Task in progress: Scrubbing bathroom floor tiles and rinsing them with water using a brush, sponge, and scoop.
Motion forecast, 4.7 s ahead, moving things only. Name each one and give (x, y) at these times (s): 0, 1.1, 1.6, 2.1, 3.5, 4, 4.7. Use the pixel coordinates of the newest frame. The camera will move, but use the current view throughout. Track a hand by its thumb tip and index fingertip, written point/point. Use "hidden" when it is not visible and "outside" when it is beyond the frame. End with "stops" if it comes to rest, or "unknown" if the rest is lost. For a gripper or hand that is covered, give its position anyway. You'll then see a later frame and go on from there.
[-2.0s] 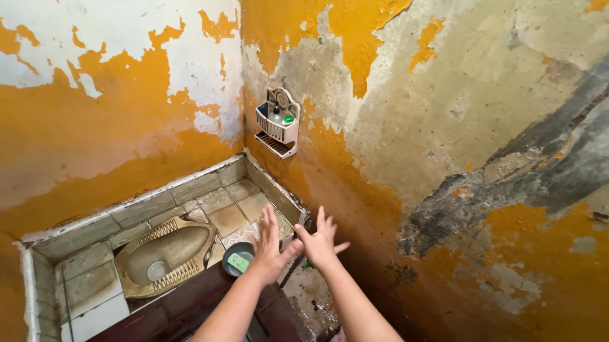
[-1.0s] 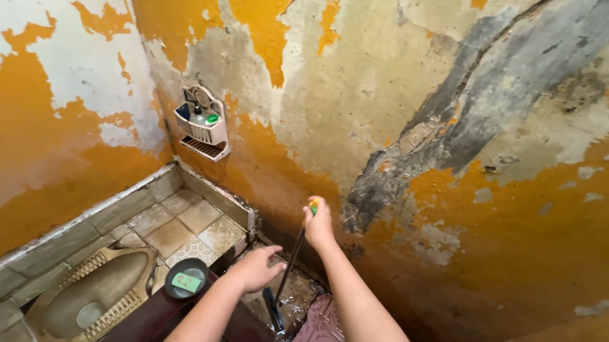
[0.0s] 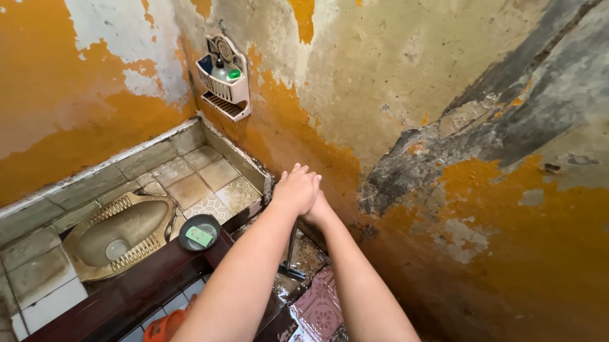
long-handled floor brush with yellow grip: (291, 242) (296, 228) (250, 224) (246, 220) (288, 198) (319, 189) (321, 195)
left hand: (319, 176)/(317, 176) (233, 200)/(218, 208) (143, 241)/(140, 250) (151, 276)/(156, 280) (221, 230)/(212, 193) (282, 220)/(278, 186) (263, 231)/(261, 198)
right hand: (301, 193)/(302, 188) (315, 179)/(323, 174) (252, 181)/(258, 180) (234, 180)/(243, 176) (301, 141)/(311, 140) (336, 134)/(353, 130) (341, 134)/(375, 122)

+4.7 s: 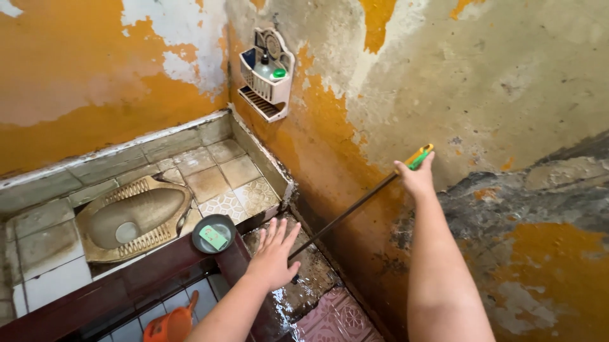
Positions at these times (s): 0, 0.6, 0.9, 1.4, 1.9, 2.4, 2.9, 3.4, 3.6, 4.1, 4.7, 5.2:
grey plastic bowl: (214, 235) (214, 235) (214, 235) (214, 235) (214, 235) (214, 235) (214, 235) (217, 242) (220, 247) (246, 269) (244, 263) (244, 263)
green hand scrub brush: (213, 237) (213, 237) (213, 237) (213, 237) (213, 237) (213, 237) (213, 237) (213, 237) (213, 237) (213, 237) (245, 256) (252, 254)
left hand: (298, 263)/(299, 223) (257, 280)/(255, 238) (244, 273)/(236, 232) (187, 320)/(158, 298) (189, 341)/(163, 328) (211, 328)/(183, 324) (214, 334)/(190, 321) (214, 334)/(188, 322) (213, 332)/(189, 320) (212, 333)/(193, 318) (213, 330)/(193, 318) (200, 327)/(189, 311)
right hand: (396, 161)/(436, 153) (386, 170)/(407, 152) (349, 193)/(371, 189) (192, 301)/(207, 269) (189, 325)/(199, 299) (204, 319)/(207, 300) (199, 313)/(210, 290) (218, 261)/(221, 253) (223, 261)/(227, 262) (257, 291)/(256, 283) (242, 273)/(247, 257) (245, 269)/(256, 254)

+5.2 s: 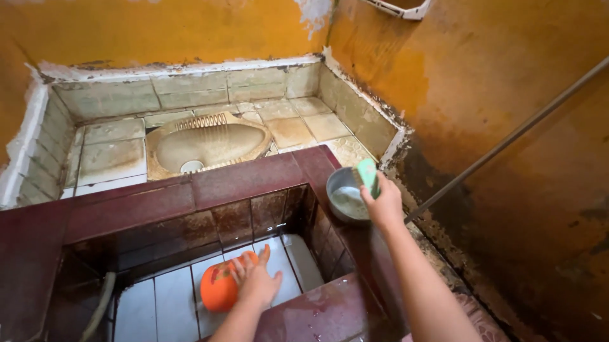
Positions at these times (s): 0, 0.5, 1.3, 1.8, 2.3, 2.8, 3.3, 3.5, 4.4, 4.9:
green hand scrub brush: (366, 178) (367, 188) (393, 195) (419, 232) (465, 260) (457, 287) (444, 274) (448, 270) (442, 229) (423, 232)
orange plastic water scoop: (223, 284) (239, 284) (257, 254) (373, 192) (484, 210) (499, 218) (505, 209) (503, 208) (407, 139) (246, 233)
left hand: (281, 271)/(265, 245) (227, 286)/(225, 256) (238, 269)/(240, 254) (347, 206)/(343, 179) (465, 224)/(461, 177) (479, 234)/(482, 186) (486, 232)/(499, 186) (484, 234)/(508, 189) (374, 175)/(378, 126) (229, 250)/(218, 223)
right hand: (362, 187)/(378, 172) (363, 197)/(380, 181) (405, 195)/(399, 187) (443, 226)/(420, 220) (485, 251)/(461, 250) (470, 269)/(445, 277) (456, 260)/(435, 262) (461, 252)/(439, 252) (439, 234)/(449, 227) (437, 231)/(427, 228)

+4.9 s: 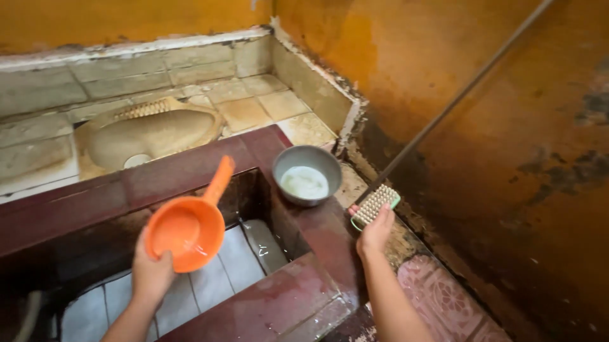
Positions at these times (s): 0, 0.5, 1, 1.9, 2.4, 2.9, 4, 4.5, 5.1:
grey plastic bowl: (306, 176) (306, 176) (306, 176) (306, 176) (306, 176) (306, 176) (285, 153) stops
green hand scrub brush: (375, 207) (371, 208) (369, 205) (371, 210) (364, 208) (365, 209) (317, 175) (368, 203) (404, 230)
orange plastic water scoop: (186, 233) (196, 255) (208, 279) (264, 271) (306, 260) (313, 251) (307, 248) (323, 226) (383, 197)
left hand: (164, 255)/(149, 225) (178, 285)/(196, 239) (182, 286)/(197, 280) (235, 261)/(252, 250) (293, 234)/(295, 230) (317, 229)/(304, 193) (321, 309)/(320, 298) (334, 271)/(331, 276) (394, 230)/(375, 228)
right hand: (388, 205)/(379, 203) (383, 206)/(375, 202) (379, 202)/(370, 200) (382, 206)/(375, 203) (377, 203)/(367, 203) (379, 203)/(369, 203) (305, 163)/(306, 169) (380, 193)/(360, 196) (410, 212)/(399, 216)

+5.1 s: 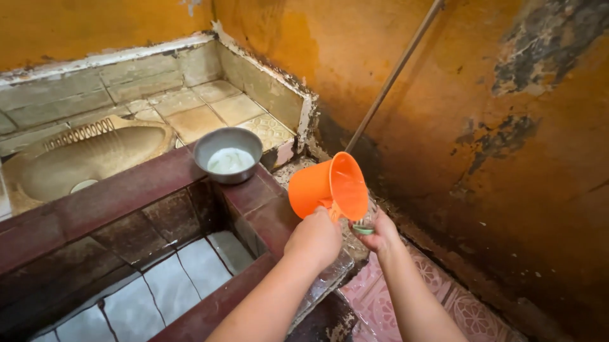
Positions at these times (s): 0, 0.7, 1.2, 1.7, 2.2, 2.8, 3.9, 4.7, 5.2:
green hand scrub brush: (364, 219) (309, 241) (284, 231) (301, 259) (323, 234) (319, 247) (305, 258) (296, 250) (268, 196)
orange plastic water scoop: (329, 190) (278, 204) (231, 267) (225, 279) (229, 264) (249, 245) (249, 229) (243, 224) (212, 217)
left hand: (339, 222)/(324, 223) (278, 244)/(275, 261) (215, 331)/(218, 331) outside (210, 334)/(212, 341) (250, 304)/(234, 309) (247, 267)/(236, 279) (250, 264)/(239, 272) (224, 252)/(213, 265)
right hand: (368, 200)/(358, 206) (292, 256)/(303, 231) (278, 227)/(295, 240) (294, 274)/(298, 251) (312, 239)/(320, 226) (307, 257)/(316, 241) (290, 270)/(300, 251) (277, 260)/(288, 258) (260, 197)/(279, 202)

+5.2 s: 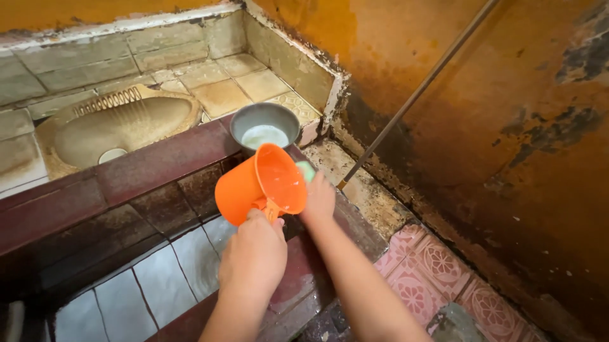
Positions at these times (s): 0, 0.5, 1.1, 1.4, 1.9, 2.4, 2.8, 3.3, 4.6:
green hand scrub brush: (305, 172) (311, 177) (326, 206) (337, 222) (345, 225) (356, 207) (342, 186) (353, 203) (354, 220)
orange plastic water scoop: (263, 187) (263, 189) (280, 185) (295, 187) (310, 183) (303, 179) (294, 170) (269, 204) (136, 255)
left hand: (278, 221)/(265, 233) (279, 223)/(266, 234) (297, 222)/(282, 231) (309, 228)/(290, 232) (322, 223)/(307, 229) (316, 219)/(301, 222) (302, 208)/(287, 217) (248, 252)/(241, 269) outside/(126, 328)
right hand: (299, 172)/(314, 179) (301, 192)/(307, 174) (311, 219)/(319, 208) (324, 231)/(331, 216) (335, 232)/(340, 221) (346, 215)/(355, 201) (329, 194)/(337, 179) (342, 211)/(351, 196) (343, 225)/(352, 209)

